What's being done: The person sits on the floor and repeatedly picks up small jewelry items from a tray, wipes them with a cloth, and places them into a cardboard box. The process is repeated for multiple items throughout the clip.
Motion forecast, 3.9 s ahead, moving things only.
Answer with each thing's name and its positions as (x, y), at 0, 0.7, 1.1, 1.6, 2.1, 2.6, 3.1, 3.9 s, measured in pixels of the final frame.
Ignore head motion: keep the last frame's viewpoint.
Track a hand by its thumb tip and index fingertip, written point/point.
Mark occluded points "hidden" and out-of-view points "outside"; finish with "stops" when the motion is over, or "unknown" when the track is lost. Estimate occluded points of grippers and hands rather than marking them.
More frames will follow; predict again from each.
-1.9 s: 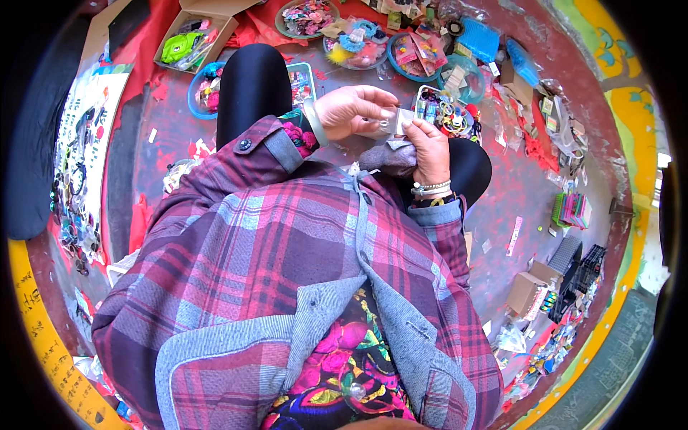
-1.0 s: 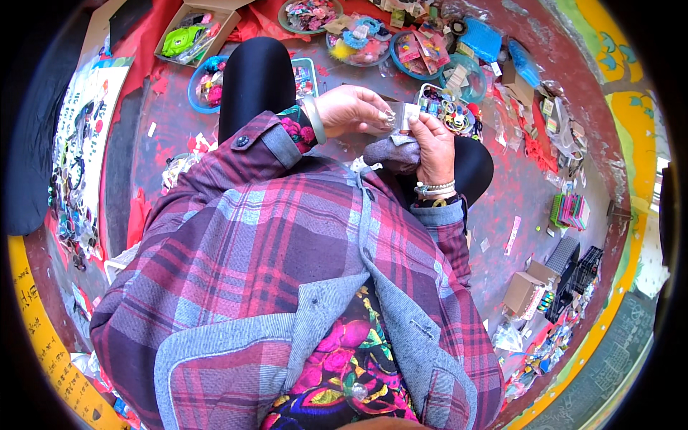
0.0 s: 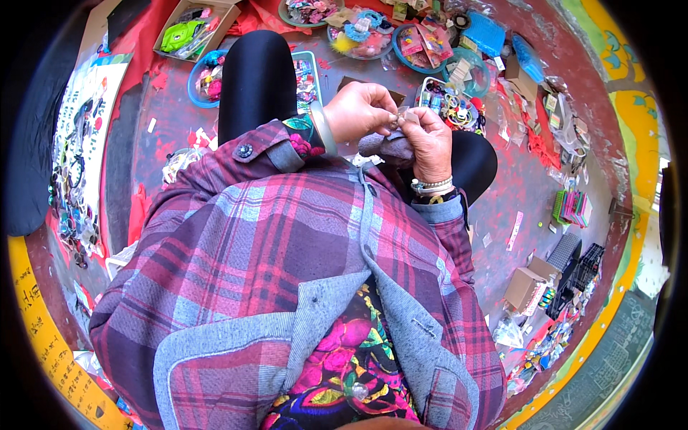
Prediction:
purple-grey cloth: (388, 147) (399, 158) (394, 157) (388, 144) (391, 147) (411, 146) (391, 159) (395, 148)
small clear plastic bag: (399, 119) (387, 130) (382, 133) (389, 131) (402, 125) (374, 93) (380, 94) (392, 119)
small gold rings: (399, 119) (383, 129) hidden hidden hidden hidden hidden (396, 121)
left hand: (395, 117)/(396, 114) (383, 122)/(387, 121) (383, 128)/(385, 124) (379, 124)/(385, 122) (386, 128)/(401, 121) (370, 77)/(376, 79) (380, 95)/(384, 88) (385, 123)/(385, 125)
right hand: (404, 117)/(404, 117) (404, 123)/(402, 119) (395, 127)/(396, 124) (399, 118)/(398, 121) (405, 116)/(402, 116) (426, 114)/(420, 111) (388, 129)/(384, 128) (413, 113)/(404, 112)

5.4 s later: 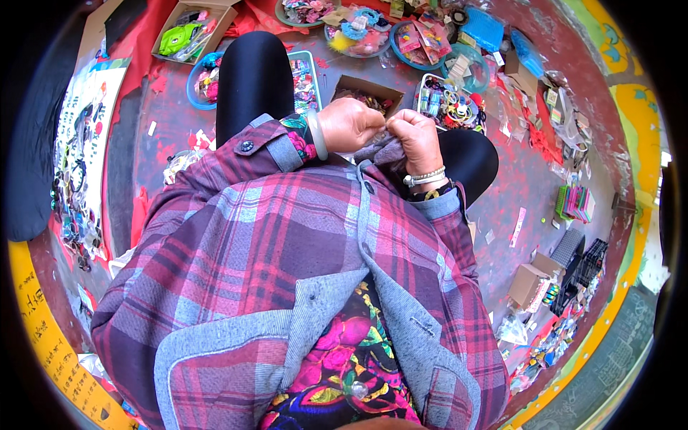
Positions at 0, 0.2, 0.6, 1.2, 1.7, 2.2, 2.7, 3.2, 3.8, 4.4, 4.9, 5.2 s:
purple-grey cloth: (384, 152) (390, 144) (378, 144) (394, 140) (391, 146) (390, 145) (390, 134) (393, 127) (401, 150) (395, 155) (389, 154) (389, 151)
small clear plastic bag: (383, 132) (380, 120) (371, 90) (385, 109) (385, 108) (392, 111) (392, 107) (385, 99) (388, 102) (392, 117) (390, 121) (389, 123)
small gold rings: hidden hidden (375, 99) hidden hidden (390, 108) (385, 103) (378, 98) (382, 108) hidden hidden hidden
left hand: (381, 131)/(379, 125) (380, 104)/(381, 109) (364, 76)/(373, 77) (380, 99)/(379, 92) (382, 100)/(382, 93) (379, 103)/(384, 100) (381, 101)/(385, 96) (376, 98)/(382, 73) (371, 101)/(385, 98) (366, 110)/(392, 110) (390, 121)/(385, 108) (382, 117)/(385, 111)
right hand: (390, 121)/(389, 125) (403, 110)/(399, 110) (384, 112)/(382, 108) (412, 106)/(409, 102) (404, 113)/(399, 110) (406, 110)/(401, 109) (405, 115)/(404, 106) (405, 126)/(401, 116) (442, 115)/(428, 95) (414, 118)/(404, 112) (404, 119)/(394, 112) (402, 124)/(396, 112)

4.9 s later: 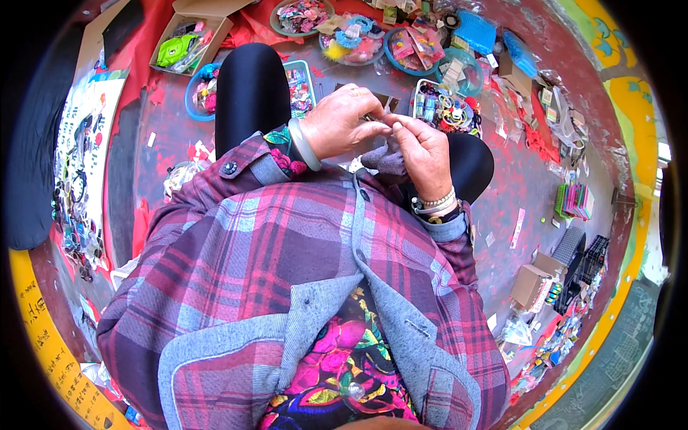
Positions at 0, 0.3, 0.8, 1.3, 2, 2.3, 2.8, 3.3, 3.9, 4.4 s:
purple-grey cloth: (385, 160) (385, 158) (386, 156) (392, 153) (392, 148) (391, 153) (389, 160) (392, 175) (389, 157) hidden
small clear plastic bag: (385, 128) (384, 130) (385, 120) (388, 111) (391, 114) (373, 118) (382, 133) (369, 148) hidden hidden
small gold rings: hidden hidden (384, 119) (378, 112) (385, 109) (366, 121) (351, 84) (365, 91) (388, 113) (390, 125)
left hand: (384, 128)/(380, 116) (377, 124)/(380, 118) (370, 111)/(365, 113) (363, 93)/(369, 111) (373, 104)/(375, 103) (368, 101)/(375, 103) (343, 69)/(369, 65) (357, 89)/(380, 90) (380, 113)/(385, 123) (381, 120)/(383, 125)
right hand: (398, 126)/(389, 119) (396, 131)/(391, 119) (401, 127)/(398, 122) (422, 116)/(409, 117) (409, 121)/(404, 114) (388, 137)/(385, 120) (394, 134)/(396, 123) (372, 162)/(377, 141) (405, 125)/(399, 116) (401, 130)/(401, 118)

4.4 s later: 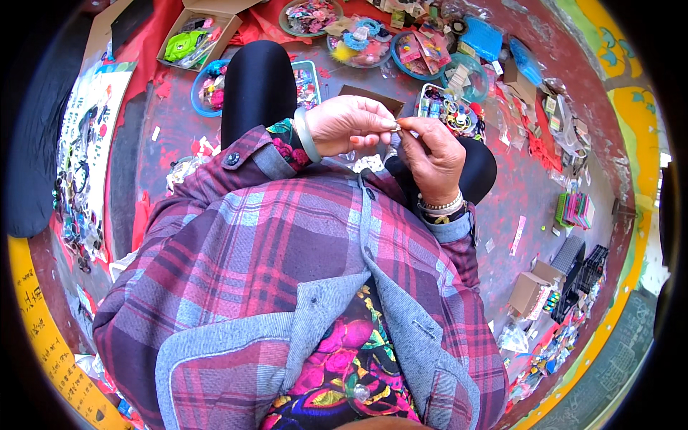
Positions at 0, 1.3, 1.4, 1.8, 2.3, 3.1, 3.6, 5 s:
small gold rings: (396, 127) (394, 130) (395, 127) (399, 122) (398, 125) (385, 117) (394, 125) (379, 135)
left hand: (387, 122)/(389, 126) (388, 118)/(390, 127) (390, 120)/(393, 125) (387, 129)/(398, 122) (389, 131)/(396, 123) (379, 114)/(396, 109) (376, 119)/(388, 119) (375, 130)/(384, 130)
right hand: (407, 132)/(407, 120) (403, 134)/(400, 130) (406, 128)/(402, 125) (405, 127)/(399, 121) (405, 130)/(399, 123) (418, 122)/(416, 119) (409, 126)/(405, 122) (389, 131)/(386, 136)

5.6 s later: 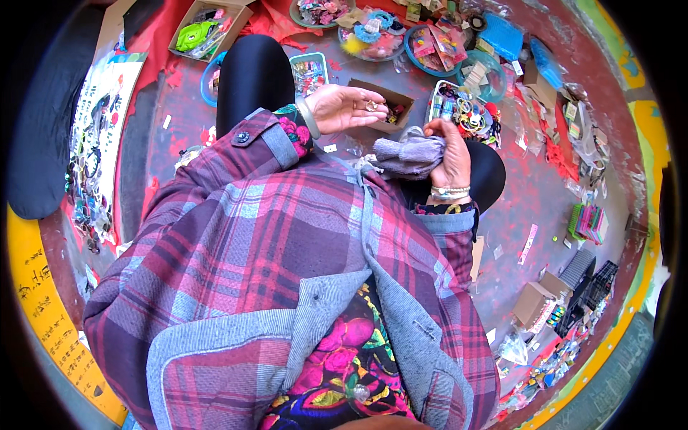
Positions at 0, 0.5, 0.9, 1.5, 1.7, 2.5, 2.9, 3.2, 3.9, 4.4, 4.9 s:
purple-grey cloth: (409, 154) (503, 139) (481, 136) (477, 154) (492, 140) (496, 125) (515, 134) (490, 130) (435, 94) (376, 72) (440, 99)
small gold rings: (372, 106) (359, 94) (354, 89) (363, 91) (363, 93) (367, 86) (367, 87) (345, 98) hidden hidden hidden
left hand: (366, 99)/(382, 99) (359, 93)/(370, 90) (351, 91)/(365, 82) (362, 82)/(375, 78) (364, 83)/(377, 75) (352, 58)/(381, 62) (346, 57)/(378, 65) (339, 71)/(358, 85) (413, 98)/(413, 86) (383, 29)/(384, 27) (427, 93)/(432, 84)
right hand: (446, 119)/(436, 121) (560, 153)/(541, 118) (542, 151)/(519, 111) (533, 162)/(517, 122) (545, 160)/(533, 121) (556, 153)/(527, 104) (559, 143)/(536, 98) (538, 118)/(520, 89) (462, 83)/(444, 73) (427, 92)/(421, 84) (390, 90)/(389, 76)

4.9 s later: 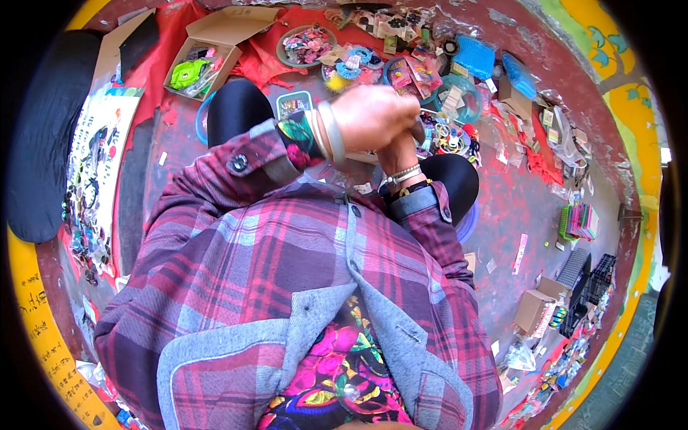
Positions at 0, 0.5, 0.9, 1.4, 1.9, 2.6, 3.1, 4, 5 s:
purple-grey cloth: (415, 128) (452, 92) (431, 92) (418, 85) (419, 92) (431, 104) (431, 115) (408, 100) (386, 94)
small flower hair clip: hidden hidden hidden hidden (308, 141) (322, 87) (328, 100) hidden hidden
left hand: (402, 124)/(405, 116) (373, 147)/(370, 149) (277, 133)/(275, 133) (306, 153)/(303, 144) (312, 149)/(306, 144) (307, 90)/(320, 82) (326, 108)/(330, 86) (300, 63)/(299, 64) (306, 141)/(307, 125)
right hand: (370, 124)/(369, 111) (426, 88)/(425, 77) (409, 86)/(412, 64) (400, 91)/(398, 74) (402, 98)/(397, 81) (406, 94)/(408, 86) (426, 98)/(415, 92) (427, 73)/(408, 80) (402, 72)/(386, 75)

